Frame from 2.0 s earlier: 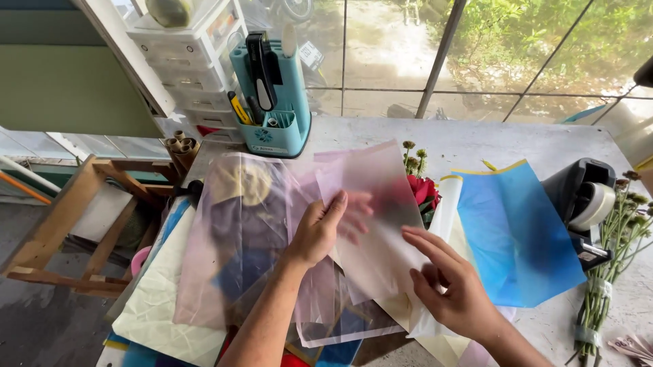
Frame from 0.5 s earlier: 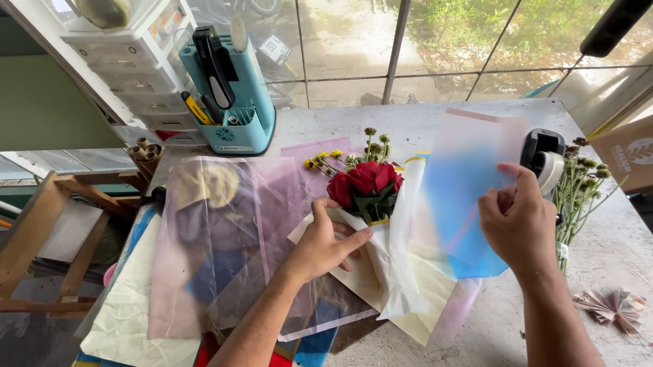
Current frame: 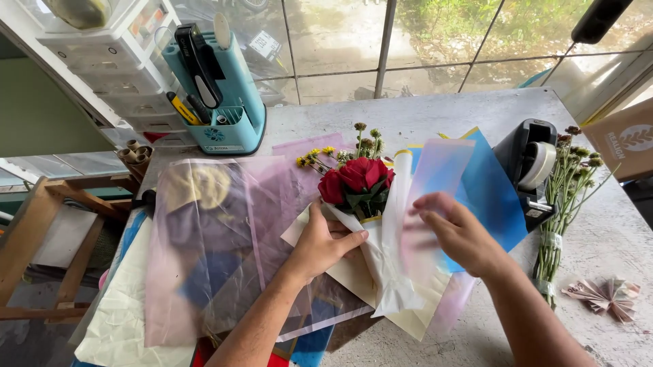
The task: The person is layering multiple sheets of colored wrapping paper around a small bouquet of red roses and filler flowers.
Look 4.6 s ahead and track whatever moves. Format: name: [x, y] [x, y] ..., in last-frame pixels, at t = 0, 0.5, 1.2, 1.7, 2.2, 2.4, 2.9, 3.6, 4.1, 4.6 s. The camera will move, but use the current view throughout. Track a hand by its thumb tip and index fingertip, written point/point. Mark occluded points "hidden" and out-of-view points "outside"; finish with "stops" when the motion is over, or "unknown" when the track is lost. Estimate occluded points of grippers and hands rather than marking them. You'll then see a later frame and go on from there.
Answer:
small translucent pink wrapping sheet: [434, 209] [404, 200] [390, 206] [399, 195] [389, 218] [367, 221] stops
red rose bouquet in white wrap: [367, 206] [331, 174] [329, 175] [326, 173] [327, 177] [329, 178] [341, 189] [339, 201] [333, 196] [333, 196]
left hand: [369, 231]/[322, 198] [345, 215]/[326, 189] [348, 221]/[320, 176] [345, 219]/[316, 176] [343, 219]/[320, 185] [345, 220]/[324, 187] [353, 228]/[329, 190] [346, 214]/[296, 184] [393, 292]/[403, 270] [393, 285]/[401, 275]
right hand: [421, 213]/[405, 204] [426, 209]/[411, 207] [409, 216]/[389, 195] [432, 202]/[426, 177] [426, 209]/[438, 173] [429, 201]/[437, 175] [481, 217]/[505, 183] [629, 206]/[604, 173] [476, 238]/[421, 205] [472, 236]/[415, 207]

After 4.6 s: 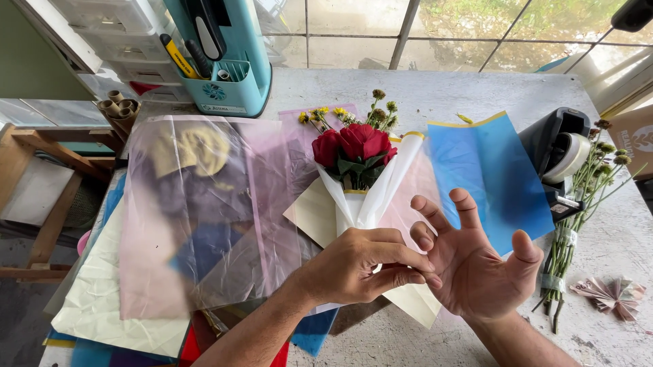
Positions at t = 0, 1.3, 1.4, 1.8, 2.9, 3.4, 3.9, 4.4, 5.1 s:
blue wrapping sheet with gold edge: [488, 179] [488, 179] [488, 179] [536, 142] [364, 168] [350, 193] [359, 208] [357, 215] [373, 222]
left hand: [419, 280]/[430, 271] [380, 212]/[379, 210] [376, 209]/[378, 206] [353, 204]/[373, 171] [343, 180]/[336, 212] [336, 176]/[333, 210] [354, 188]/[360, 208] [347, 182]/[344, 208] [340, 200]/[352, 172]
right hand: [520, 235]/[453, 197] [508, 235]/[518, 229] [504, 229]/[512, 231] [499, 234]/[522, 232] [415, 270]/[378, 225] [418, 281]/[370, 235] [401, 281]/[394, 226] [396, 255]/[393, 216] [418, 248]/[404, 220]

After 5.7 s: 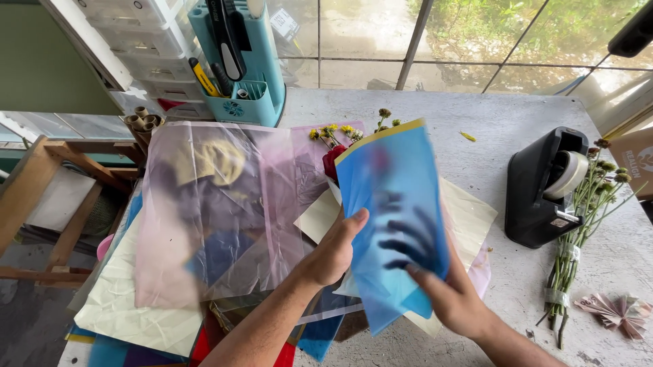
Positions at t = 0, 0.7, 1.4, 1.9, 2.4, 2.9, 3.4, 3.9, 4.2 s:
red rose bouquet in white wrap: [335, 165] [335, 165] [335, 165] [335, 165] [335, 165] [335, 165] [335, 165] [335, 165] [376, 191]
blue wrapping sheet with gold edge: [393, 222] [397, 240] [393, 221] [378, 219] [376, 212] [383, 198] [283, 145] [298, 164] [321, 195]
left hand: [359, 210]/[390, 189] [363, 231]/[370, 171] [398, 236]/[374, 173] [389, 219]/[333, 158] [378, 205]/[341, 156] [387, 216]/[378, 184] [304, 162]/[288, 147] [303, 178]/[287, 157] [323, 195]/[291, 169]
right hand: [410, 270]/[416, 208] [396, 293]/[376, 260] [407, 259]/[393, 240] [384, 275]/[389, 272] [394, 262]/[405, 266] [404, 262]/[426, 221] [392, 245]/[411, 212] [365, 255]/[402, 209] [356, 256]/[399, 215]

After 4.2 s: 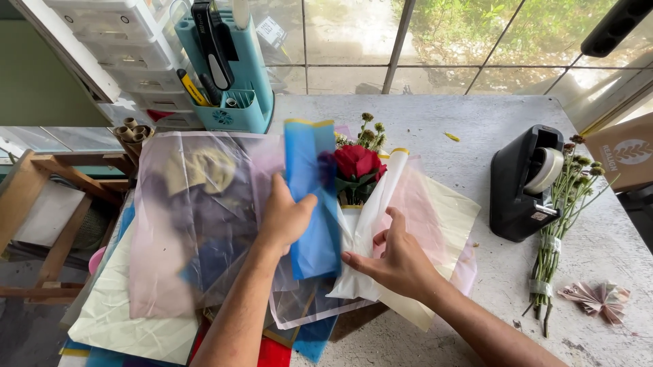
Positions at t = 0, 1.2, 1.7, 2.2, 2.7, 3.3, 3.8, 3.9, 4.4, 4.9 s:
red rose bouquet in white wrap: [360, 194] [446, 171] [424, 181] [432, 185] [422, 189] [414, 185] [409, 184] [402, 184] [432, 180] [429, 194]
blue wrapping sheet with gold edge: [312, 199] [331, 163] [332, 168] [334, 175] [326, 173] [326, 176] [324, 169] [320, 170] [335, 173] [334, 180]
left hand: [314, 199]/[282, 175] [348, 189]/[337, 183] [364, 206]/[369, 186] [367, 209]/[377, 189] [360, 210]/[364, 184] [377, 223]/[355, 243] [374, 223]/[348, 245] [372, 224]/[346, 243] [378, 222]/[364, 245] [379, 225]/[388, 224]
right hand: [348, 258]/[389, 216] [388, 253]/[415, 260] [383, 256]/[409, 249] [389, 263]/[433, 271] [385, 263]/[384, 223] [390, 257]/[390, 231] [395, 255]/[392, 228] [396, 253]/[393, 236] [400, 248]/[418, 262] [393, 262]/[394, 261]

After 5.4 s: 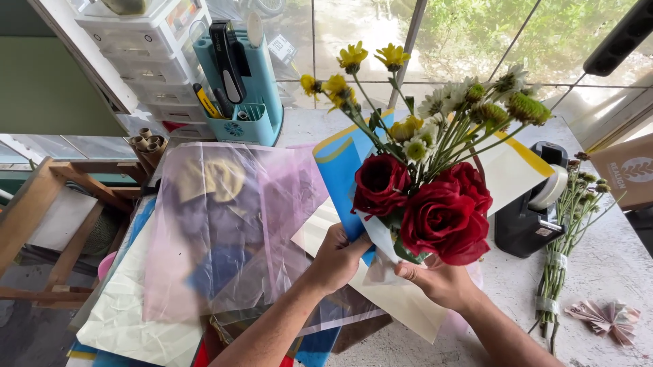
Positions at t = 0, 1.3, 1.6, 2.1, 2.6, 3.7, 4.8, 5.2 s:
red rose bouquet in white wrap: [426, 196] [410, 199] stops
blue wrapping sheet with gold edge: [343, 183] [327, 165] [334, 168] [333, 166] [335, 167] [378, 188] [376, 183] [354, 193]
strip of clear tape: hidden hidden [554, 204] [554, 210] [550, 246] [391, 229] hidden hidden
left hand: [378, 233]/[383, 244] [345, 202]/[357, 197] [348, 204]/[358, 200] [347, 203]/[359, 200] [346, 203]/[348, 211] [379, 237]/[385, 243] [384, 224]/[374, 236] [365, 210]/[363, 216]
right hand: [396, 266]/[395, 237] [566, 190]/[571, 193] [558, 203]/[550, 217] [555, 222]/[587, 209] [535, 254]/[572, 214] [390, 233]/[394, 224] [433, 213]/[430, 197] [381, 258]/[382, 258]

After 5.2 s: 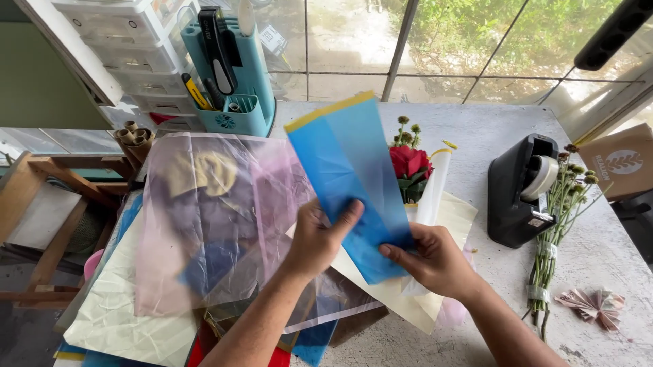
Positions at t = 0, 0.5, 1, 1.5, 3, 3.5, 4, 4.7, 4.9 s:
red rose bouquet in white wrap: [416, 189] [416, 189] [416, 189] [416, 189] [449, 157] [403, 177] [404, 188] [419, 178] [423, 171]
blue wrapping sheet with gold edge: [352, 187] [353, 185] [343, 196] [340, 173] [324, 174] [329, 171] [322, 176] [333, 180] [333, 179]
left hand: [363, 204]/[361, 210] [365, 212]/[364, 216] [275, 165]/[283, 163] [348, 190]/[347, 192] [340, 193]/[320, 162] [360, 209]/[372, 191] [362, 221]/[384, 211] [386, 244]/[398, 228] [398, 255]/[400, 240]
right hand: [379, 252]/[380, 252] [388, 245]/[385, 230] [391, 253]/[386, 226] [428, 211]/[434, 192] [430, 222]/[420, 214] [380, 262]/[383, 233] [383, 256]/[387, 235] [393, 252]/[403, 260] [393, 251]/[401, 247]

